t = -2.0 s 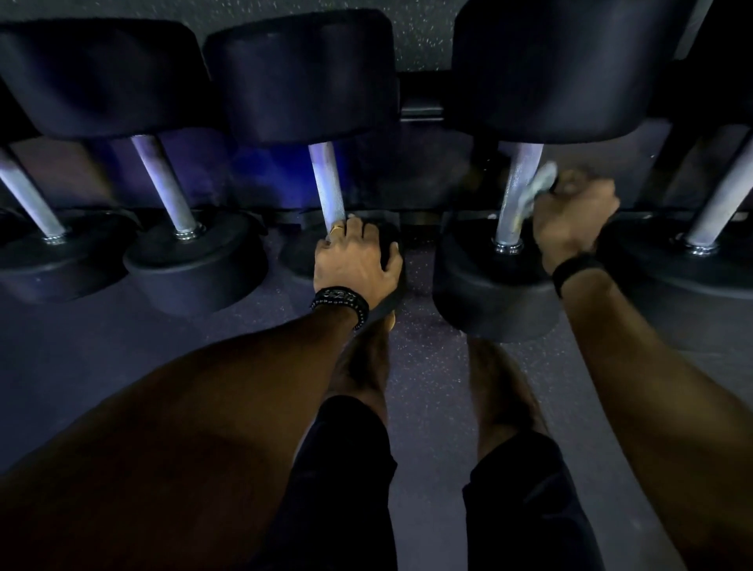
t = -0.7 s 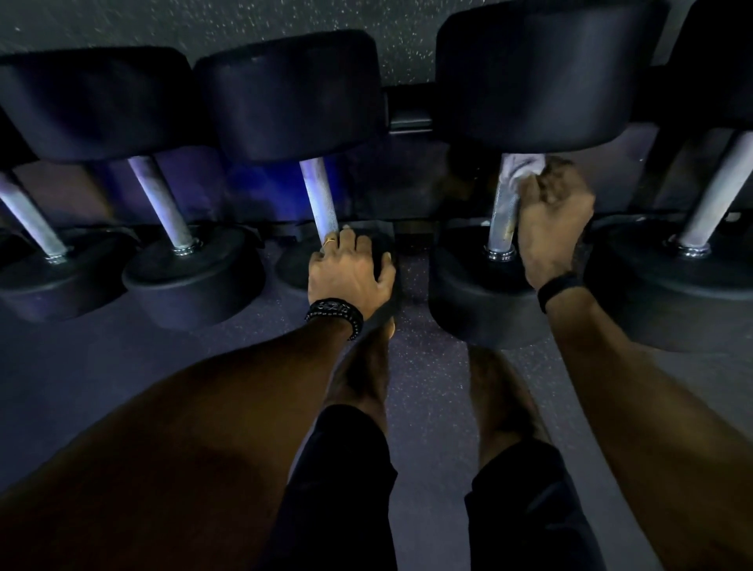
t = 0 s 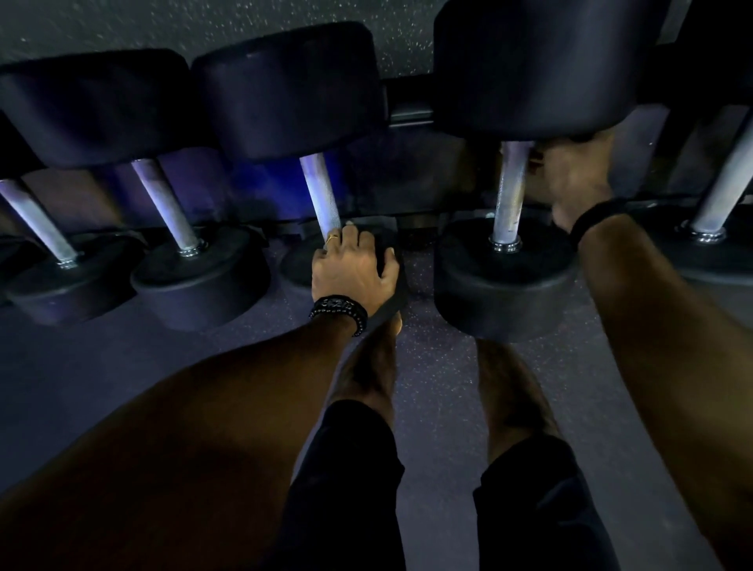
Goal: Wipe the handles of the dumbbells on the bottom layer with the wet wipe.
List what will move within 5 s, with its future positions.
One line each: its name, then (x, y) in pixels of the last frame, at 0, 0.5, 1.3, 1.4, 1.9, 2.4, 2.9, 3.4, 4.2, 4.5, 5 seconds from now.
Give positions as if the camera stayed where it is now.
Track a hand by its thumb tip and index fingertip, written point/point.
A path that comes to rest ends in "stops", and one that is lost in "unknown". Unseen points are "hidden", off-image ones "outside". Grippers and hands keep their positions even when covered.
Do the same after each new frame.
white wet wipe: (516, 158) (497, 161) (502, 157) (497, 157) (487, 153) (442, 172) (515, 161) (575, 194) (672, 247) (716, 223) (707, 194)
left hand: (383, 255)/(355, 254) (384, 254)/(355, 255) (383, 252)/(356, 257) (384, 252)/(355, 256) (385, 252)/(356, 255) (383, 254)/(356, 256) (383, 254)/(354, 255) (383, 256)/(355, 257) (533, 255)/(499, 254) (559, 251)/(513, 240) (563, 249)/(515, 248)
right hand: (540, 140)/(556, 135) (476, 147)/(477, 153) (547, 140)/(548, 161) (551, 137)/(555, 152) (578, 189)/(569, 167) (438, 178)/(450, 175) (519, 151)/(527, 154) (540, 135)/(568, 129) (706, 243)/(699, 239) (738, 227)/(734, 218) (684, 205)/(696, 204)

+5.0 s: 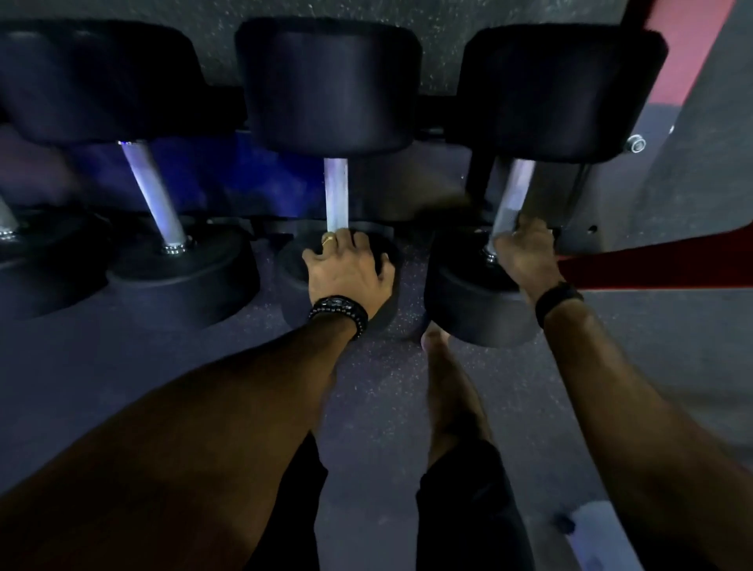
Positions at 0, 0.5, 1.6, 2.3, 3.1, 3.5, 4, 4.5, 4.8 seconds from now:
white wet wipe: (504, 224) (481, 244) (495, 249) (493, 242) (511, 245) (498, 225) (483, 220) (478, 193) (492, 227)
right hand: (479, 230)/(496, 231) (460, 215)/(480, 229) (504, 248)/(514, 236) (488, 236)/(497, 244) (517, 241)/(511, 236) (519, 224)/(510, 218) (506, 220)/(505, 209) (463, 186)/(480, 188) (487, 237)/(515, 217)

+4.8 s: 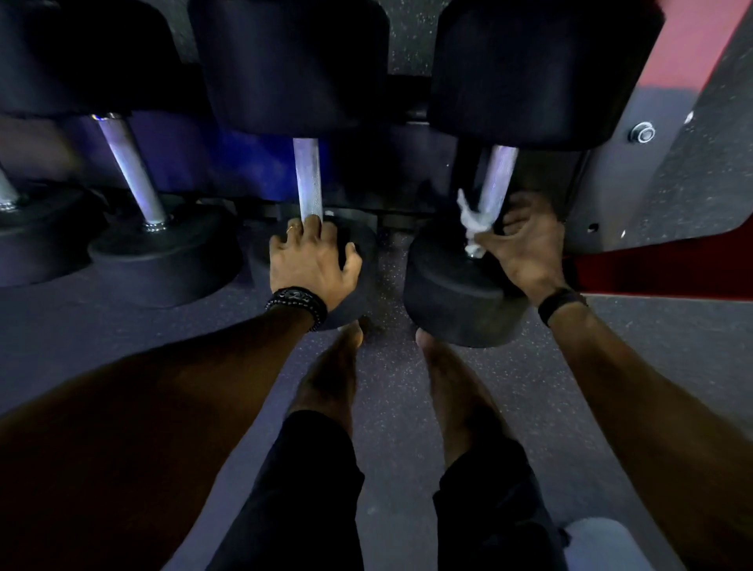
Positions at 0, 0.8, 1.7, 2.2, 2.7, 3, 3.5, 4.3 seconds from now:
white wet wipe: (474, 220) (523, 171) (470, 167) (483, 155) (505, 154) (492, 152) (498, 157) (497, 159)
right hand: (466, 230)/(497, 210) (506, 213)/(500, 210) (459, 142)/(465, 141) (510, 149)/(504, 161) (501, 153)/(516, 147) (468, 160)/(490, 154) (446, 169)/(482, 154) (461, 151)/(486, 154)

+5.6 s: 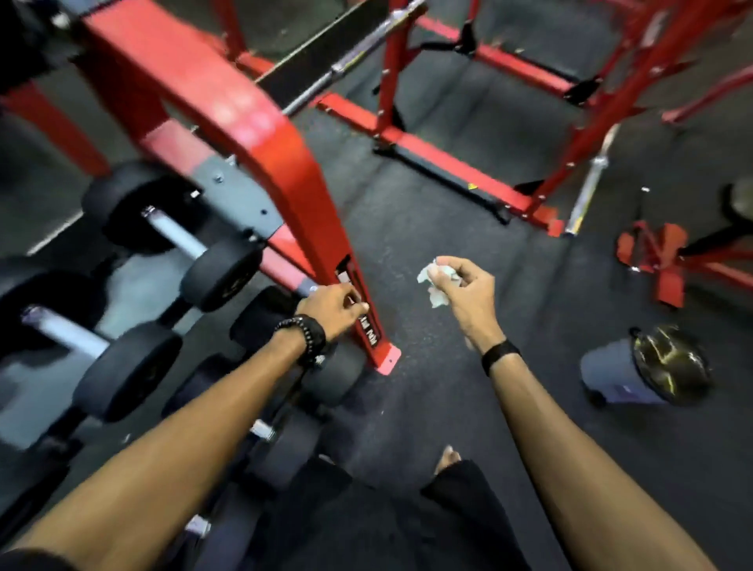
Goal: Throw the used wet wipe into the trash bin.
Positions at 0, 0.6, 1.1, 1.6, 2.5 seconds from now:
white wet wipe: (438, 283) outside outside outside outside
left hand: (374, 304)/(367, 304) outside outside outside outside
right hand: (444, 275)/(445, 269) outside outside outside outside

